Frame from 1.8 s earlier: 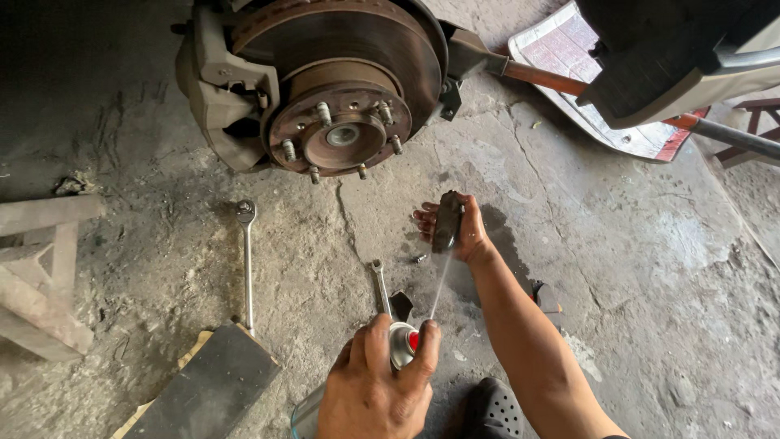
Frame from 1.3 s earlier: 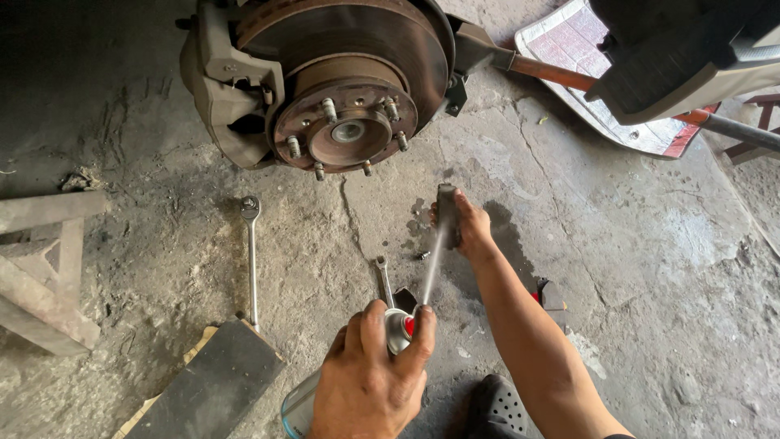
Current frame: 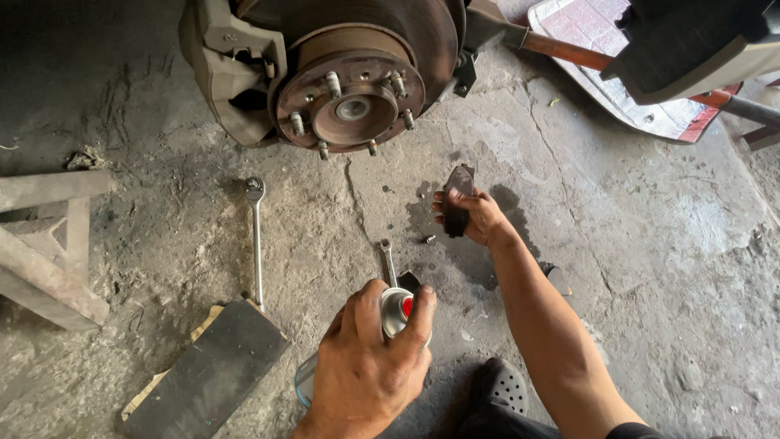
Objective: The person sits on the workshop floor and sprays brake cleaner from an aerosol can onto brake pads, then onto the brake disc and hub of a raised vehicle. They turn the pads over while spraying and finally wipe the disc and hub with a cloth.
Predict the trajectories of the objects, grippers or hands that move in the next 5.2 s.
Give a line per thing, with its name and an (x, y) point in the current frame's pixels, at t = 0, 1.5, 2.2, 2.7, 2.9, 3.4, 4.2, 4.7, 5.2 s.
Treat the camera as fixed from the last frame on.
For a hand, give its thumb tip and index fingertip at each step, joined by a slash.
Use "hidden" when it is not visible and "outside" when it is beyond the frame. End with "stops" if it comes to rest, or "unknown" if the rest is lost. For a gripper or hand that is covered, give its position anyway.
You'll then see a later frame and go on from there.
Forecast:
aerosol can of brake cleaner: (363, 344) (363, 340) (363, 353) (357, 343) (356, 341) (359, 349) (353, 344) (330, 310) (326, 306)
dark brake pad: (457, 201) (478, 205) (469, 190) (473, 176) (475, 164) (480, 182) (470, 179) (476, 184) (483, 166)
left hand: (421, 332)/(431, 287) (426, 332)/(433, 287) (439, 334)/(448, 300) (430, 338)/(434, 291) (424, 333)/(429, 285) (430, 337)/(440, 293) (419, 334)/(426, 285) (363, 309)/(350, 253) (359, 308)/(345, 250)
right hand: (453, 189)/(446, 183) (479, 162)/(461, 177) (481, 157)/(467, 171) (480, 162)/(471, 161) (479, 168)/(478, 148) (486, 166)/(461, 169) (466, 183)/(462, 169) (501, 157)/(461, 169) (472, 195)/(478, 171)

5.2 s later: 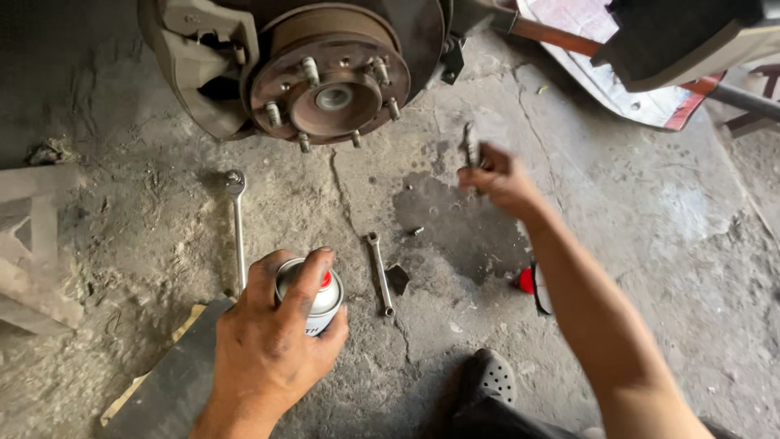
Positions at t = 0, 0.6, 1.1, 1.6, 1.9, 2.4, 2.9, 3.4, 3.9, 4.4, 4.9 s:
aerosol can of brake cleaner: (307, 310) (281, 297) (245, 303) (229, 305) (230, 299) (229, 295) (233, 293) (233, 297) (234, 301) (234, 302) (226, 316)
dark brake pad: (470, 156) (408, 187) (371, 210) (350, 209) (359, 193) (369, 202) (375, 202) (382, 195) (387, 194) (378, 196) (425, 252)
left hand: (342, 309)/(325, 250) (315, 280)/(289, 224) (280, 271)/(234, 212) (265, 265)/(207, 204) (263, 262)/(209, 200) (265, 260)/(208, 197) (268, 260)/(216, 195) (266, 261)/(212, 196) (265, 264)/(209, 203) (267, 265)/(211, 204) (264, 282)/(210, 219)
right hand: (460, 186)/(466, 161) (414, 195)/(404, 164) (406, 209)/(362, 187) (381, 190)/(343, 179) (368, 180)/(353, 156) (368, 181)/(330, 152) (402, 154)/(337, 155) (400, 145)/(359, 161) (409, 162)/(379, 175) (389, 166)/(362, 174) (436, 263)/(403, 215)

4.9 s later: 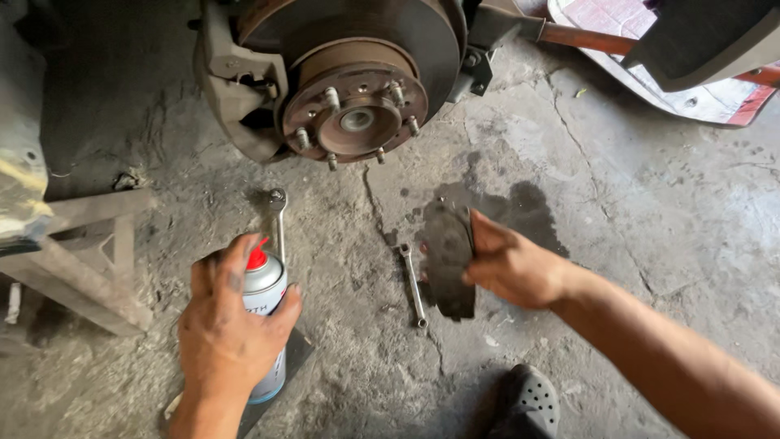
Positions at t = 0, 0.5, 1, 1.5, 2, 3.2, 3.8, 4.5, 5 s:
dark brake pad: (448, 261) (507, 294) (481, 270) (486, 258) (490, 267) (514, 263) (519, 262) (511, 265) (514, 270)
left hand: (297, 290)/(250, 233) (298, 293)/(261, 240) (294, 296)/(258, 243) (293, 296)/(253, 240) (295, 295)/(257, 242) (297, 297)/(260, 243) (300, 296)/(267, 243) (294, 300)/(258, 248) (294, 303)/(258, 249)
right hand: (459, 272)/(427, 226) (505, 259)/(484, 251) (507, 252)/(483, 230) (516, 242)/(496, 238) (522, 249)/(491, 241) (526, 241)/(507, 255) (513, 245)/(498, 256) (518, 233)/(485, 255) (520, 235)/(494, 262)

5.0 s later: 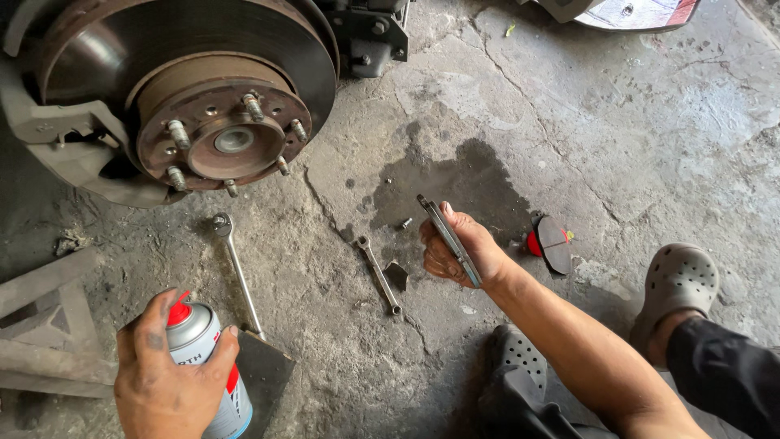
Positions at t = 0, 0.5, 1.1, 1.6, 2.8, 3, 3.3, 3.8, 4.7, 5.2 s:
aerosol can of brake cleaner: (207, 366) (209, 365) (207, 362) (253, 357) (386, 372) (383, 372) (378, 367) (369, 383) (370, 386) (380, 382)
dark brake pad: (450, 241) (442, 206) (468, 206) (461, 198) (438, 227) (432, 229) (440, 230) (446, 228) (438, 226) (452, 231)
left hand: (231, 333)/(170, 293) (232, 330)/(170, 292) (233, 335)/(174, 296) (287, 335)/(246, 295) (405, 379)/(409, 334) (402, 378)/(408, 332) (403, 368)/(407, 326) (418, 380)/(419, 335) (413, 377)/(417, 341) (412, 379)/(411, 344)
right hand: (449, 204)/(427, 239) (462, 184)/(443, 192) (465, 187)/(450, 188) (486, 171)/(444, 178) (430, 209)/(411, 211) (428, 212)/(417, 211) (433, 205)/(425, 218) (435, 202)/(424, 214) (438, 208)/(438, 208) (454, 193)/(437, 220)

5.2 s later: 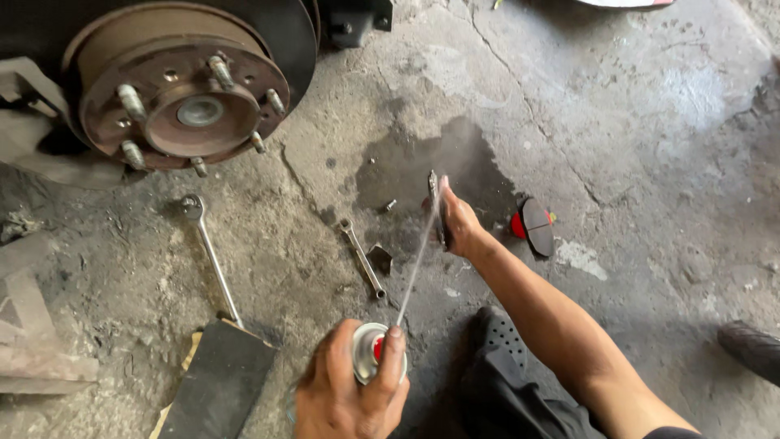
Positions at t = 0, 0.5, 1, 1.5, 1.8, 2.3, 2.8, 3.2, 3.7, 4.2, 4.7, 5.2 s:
aerosol can of brake cleaner: (369, 368) (375, 376) (307, 366) (307, 375) (306, 368) (302, 374) (306, 375) (306, 369) (305, 372) (310, 354) (294, 384) (296, 383)
dark brake pad: (438, 211) (440, 201) (445, 216) (466, 217) (466, 217) (465, 228) (488, 247) (476, 246) (466, 244) (457, 246) (490, 243) (469, 250)
left hand: (401, 363)/(403, 330) (401, 375)/(406, 336) (347, 355)/(320, 324) (354, 358)/(323, 320) (346, 363)/(316, 330) (345, 366)/(315, 333) (348, 381)/(321, 335) (349, 364)/(320, 327) (346, 366)/(318, 328) (346, 345)/(320, 305) (342, 382)/(313, 347) (338, 380)/(307, 344)
right hand: (440, 172)/(423, 200) (447, 169)/(423, 190) (435, 231)/(443, 200) (454, 201)/(446, 197) (472, 194)/(452, 201) (446, 217)/(452, 204) (472, 246)/(470, 231) (472, 245)/(462, 226) (493, 203)/(452, 223) (461, 202)/(448, 230) (497, 214)/(477, 217) (460, 266)/(467, 218)

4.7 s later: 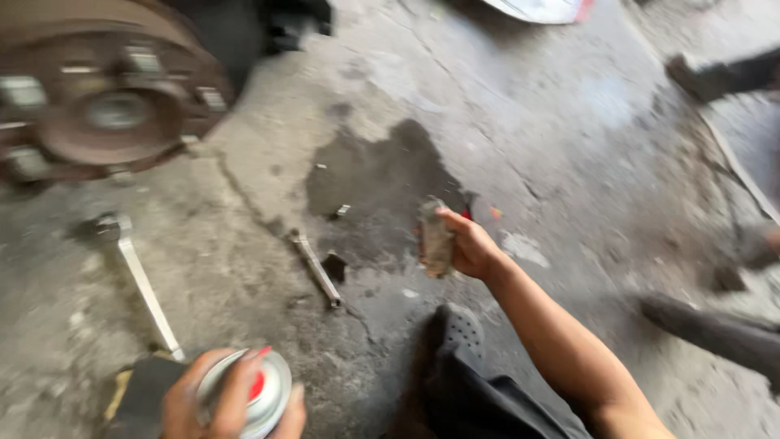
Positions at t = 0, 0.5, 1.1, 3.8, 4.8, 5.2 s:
aerosol can of brake cleaner: (241, 396) (244, 395) (245, 398) (233, 367) (240, 383) (220, 378)
dark brake pad: (436, 238) (417, 246) (418, 235) (506, 193) (484, 215) (490, 224)
left hand: (296, 388)/(260, 353) (291, 387)/(254, 350) (294, 388)/(256, 351) (266, 391)/(235, 349) (284, 391)/(248, 348) (263, 381)/(234, 343)
right hand: (441, 209)/(423, 214) (410, 262)/(414, 215) (416, 242)/(406, 212) (500, 198)/(523, 176) (480, 227)/(500, 197) (412, 279)/(412, 256)

